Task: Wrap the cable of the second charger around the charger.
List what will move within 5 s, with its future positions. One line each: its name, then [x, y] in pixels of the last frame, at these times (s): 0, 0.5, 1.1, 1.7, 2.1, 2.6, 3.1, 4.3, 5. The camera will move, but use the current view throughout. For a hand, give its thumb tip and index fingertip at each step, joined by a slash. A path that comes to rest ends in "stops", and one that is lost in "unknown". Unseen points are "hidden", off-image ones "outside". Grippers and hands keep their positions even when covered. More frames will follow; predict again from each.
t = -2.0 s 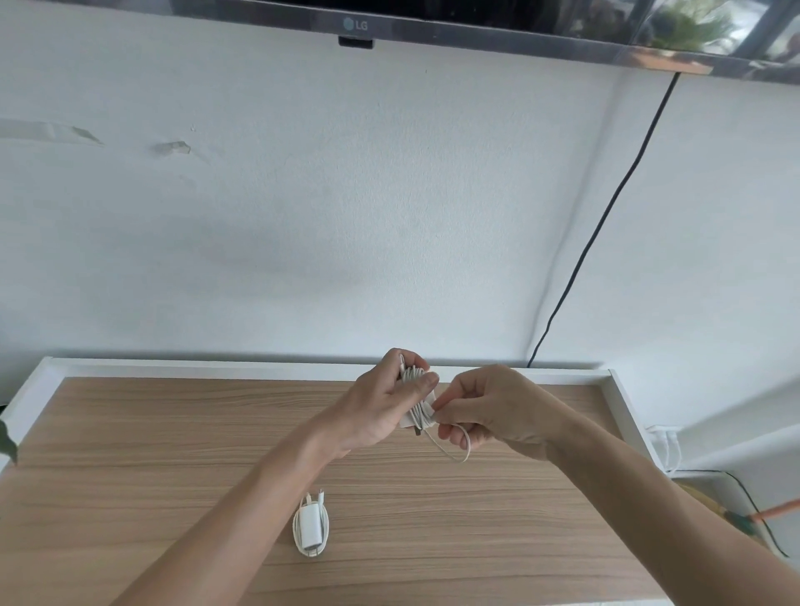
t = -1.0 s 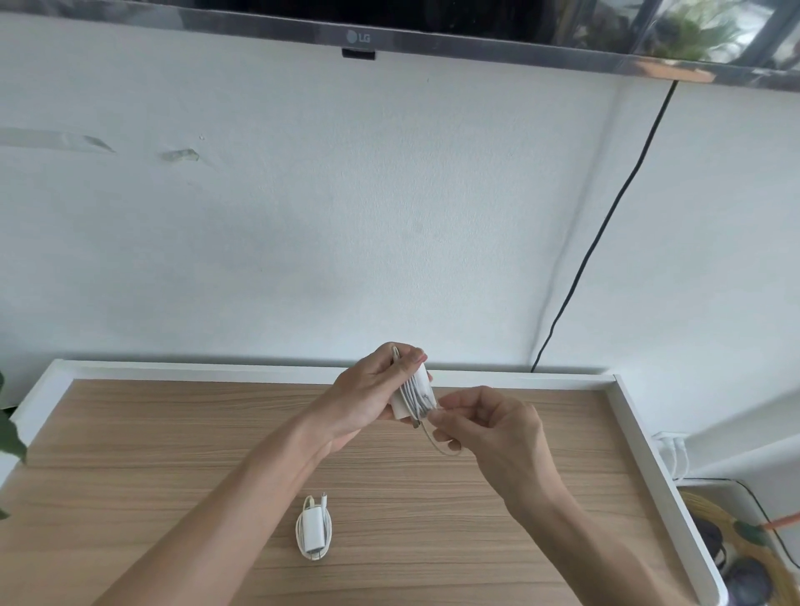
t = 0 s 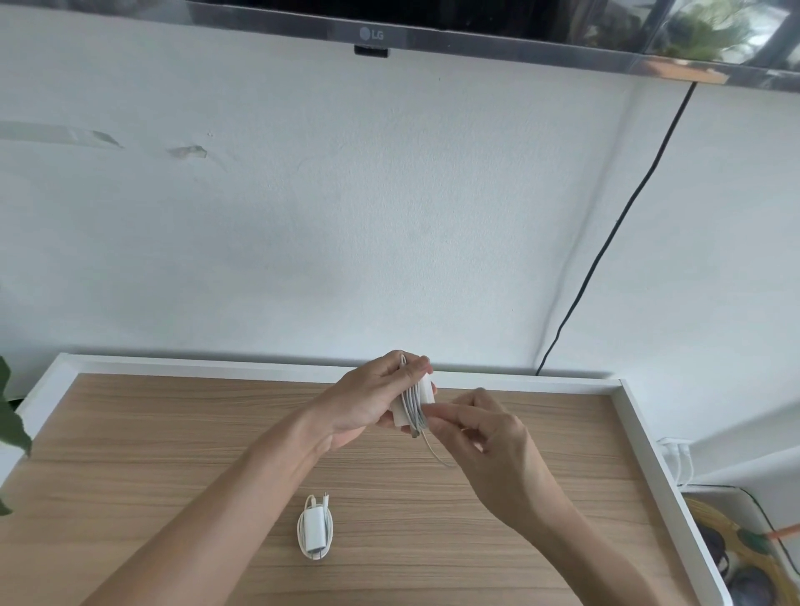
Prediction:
white charger with coiled cable: [414, 402] [420, 407] [432, 400] [448, 393] [448, 391] [453, 373] [452, 375] [451, 397] [445, 405]
left hand: [429, 360]/[433, 378] [433, 367]/[440, 376] [408, 347]/[406, 367] [427, 393]/[436, 379] [423, 383]/[436, 376] [465, 385]/[444, 369] [456, 375]/[441, 364] [426, 395]/[438, 382] [405, 405]/[394, 404]
right hand: [437, 423]/[422, 411] [428, 442]/[434, 379] [429, 442]/[443, 379] [443, 431]/[464, 376] [441, 430]/[462, 369] [434, 412]/[465, 365] [440, 415]/[468, 366] [439, 430]/[472, 375] [441, 442]/[470, 379]

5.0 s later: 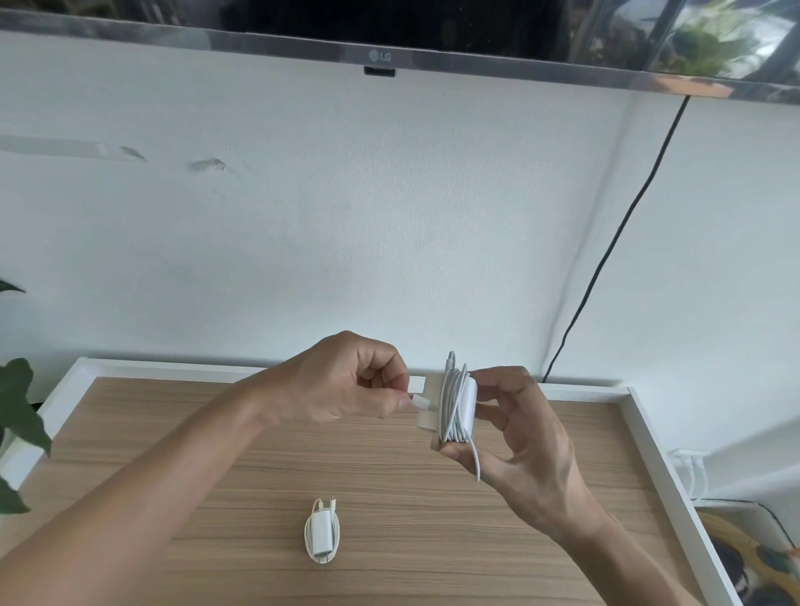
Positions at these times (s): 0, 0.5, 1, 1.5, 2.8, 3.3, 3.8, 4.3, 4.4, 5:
white charger with coiled cable: [450, 404] [449, 399] [446, 397] [444, 398] [443, 440] [477, 418] [491, 414] [486, 402] [486, 400] [482, 390]
left hand: [411, 404]/[400, 403] [425, 397]/[418, 391] [390, 333]/[389, 335] [400, 330]/[395, 328] [416, 352]/[416, 348] [447, 404]/[439, 404] [449, 409]/[442, 412] [438, 402]/[438, 404] [440, 402]/[444, 396] [437, 366]/[437, 353]
right hand: [445, 439]/[474, 379] [438, 437]/[471, 368] [441, 432]/[469, 368] [447, 435]/[460, 370] [457, 467]/[452, 403] [511, 441]/[491, 407] [483, 430]/[502, 401] [487, 409]/[478, 375] [493, 404]/[482, 372] [497, 390]/[484, 357]

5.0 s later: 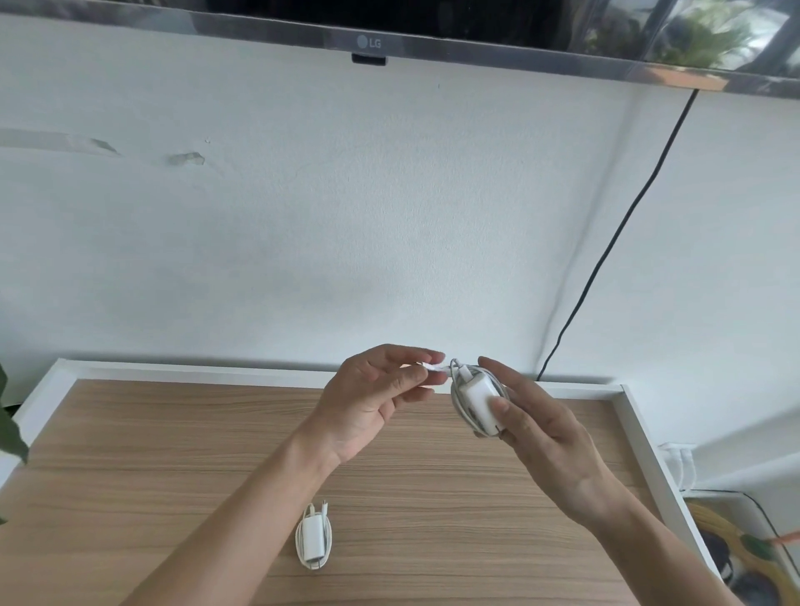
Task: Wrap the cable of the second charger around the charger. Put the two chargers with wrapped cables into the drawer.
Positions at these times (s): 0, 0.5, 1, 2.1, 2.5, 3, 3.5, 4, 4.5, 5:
white charger with coiled cable: [479, 399] [470, 406] [467, 415] [455, 416] [452, 419] [408, 447] [377, 514] [371, 518] stops
white charger with coiled cable: [314, 537] [314, 537] [314, 537] [314, 537] [314, 537] [314, 537] [314, 537] [314, 534] [332, 510] [337, 513]
left hand: [431, 374]/[432, 361] [420, 409]/[428, 390] [430, 378]/[433, 373] [417, 393]/[428, 401] [403, 400]/[420, 397] [363, 433]/[375, 439] [315, 507]/[297, 501] [323, 527]/[298, 511] [336, 504]/[320, 495] [339, 509]/[325, 496]
right hand: [494, 399]/[481, 363] [480, 414]/[468, 374] [474, 426]/[462, 384] [466, 426]/[454, 385] [461, 429]/[459, 384] [409, 459]/[416, 432] [380, 517]/[380, 502] [366, 515]/[373, 506] [380, 525]/[377, 544] [377, 511]/[383, 509]

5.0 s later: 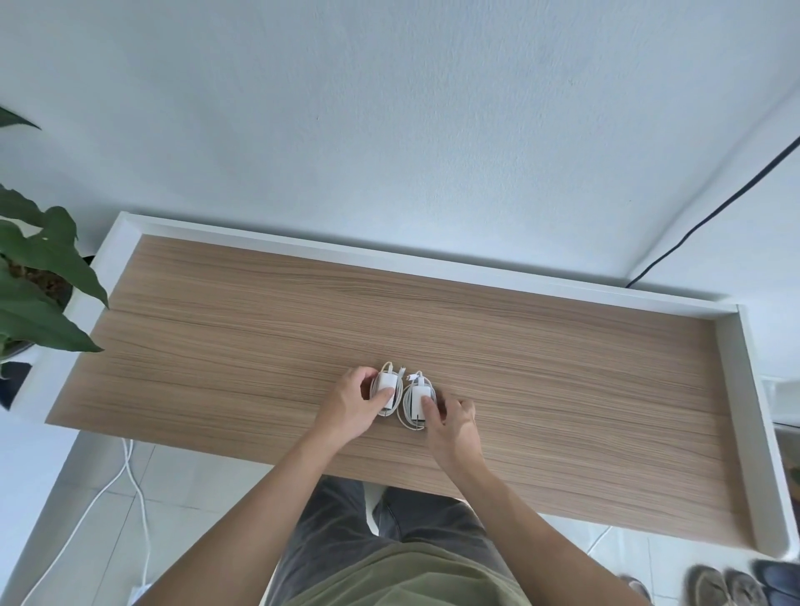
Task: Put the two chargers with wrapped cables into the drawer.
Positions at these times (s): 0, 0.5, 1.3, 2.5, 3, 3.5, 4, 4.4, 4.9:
white drawer with wooden front: hidden hidden hidden hidden [367, 500] [359, 519] [372, 535] [367, 558] [363, 562]
left hand: [390, 387]/[376, 373] [350, 353]/[343, 346] [324, 459]/[302, 474] [288, 457]/[316, 470] [289, 471]/[313, 468] [264, 489]/[266, 491] [327, 548]/[320, 547] [314, 575]/[309, 578] [357, 407]/[349, 402]
right hand: [426, 395]/[432, 393] [483, 378]/[479, 374] [441, 441]/[450, 411] [448, 433]/[465, 403] [446, 434]/[463, 404] [443, 471]/[446, 455] [390, 572]/[406, 560] outside/[396, 602] [421, 405]/[446, 399]

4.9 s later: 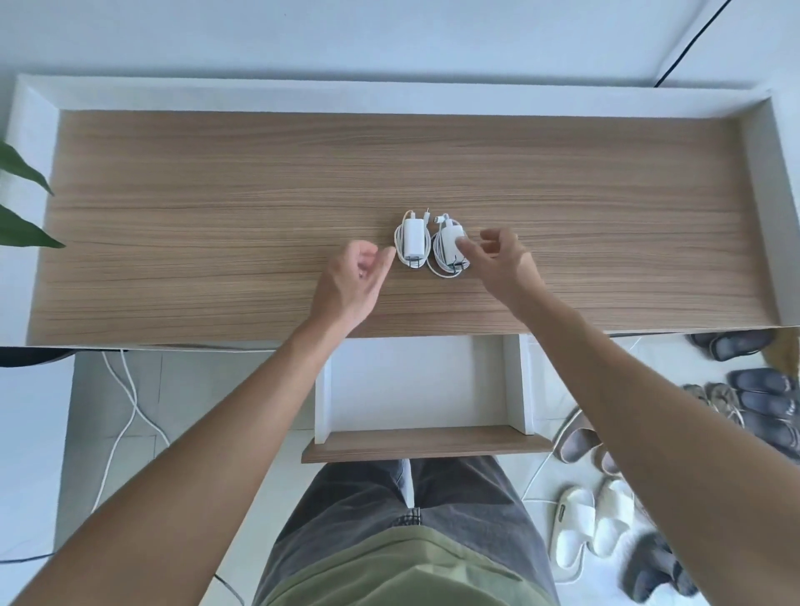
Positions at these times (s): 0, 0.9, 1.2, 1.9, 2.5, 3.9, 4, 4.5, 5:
white charger with coiled cable: [450, 246] [441, 254] [439, 265] [440, 389] [425, 369] [418, 394] [418, 394] [418, 394] hidden
white charger with coiled cable: [412, 239] [410, 245] [403, 254] [382, 380] [378, 374] [380, 393] [380, 393] [380, 393] hidden
white drawer with wooden front: [422, 407] [422, 407] [422, 407] [422, 407] [422, 407] [419, 416] [419, 411] [423, 387] [424, 349]
left hand: [391, 250]/[377, 254] [421, 247]/[416, 246] [412, 260]/[404, 255] [390, 382]/[390, 364] [386, 386]/[381, 379] [381, 464]/[381, 446] [379, 453]/[381, 436] [378, 417]/[384, 333] [362, 358]/[370, 306]
right hand: [459, 239]/[480, 237] [430, 247]/[445, 259] [427, 256]/[444, 264] [444, 380]/[450, 378] [428, 372]/[442, 370] [458, 460]/[453, 440] [462, 453]/[460, 436] [465, 407]/[467, 338] [491, 354]/[482, 313]

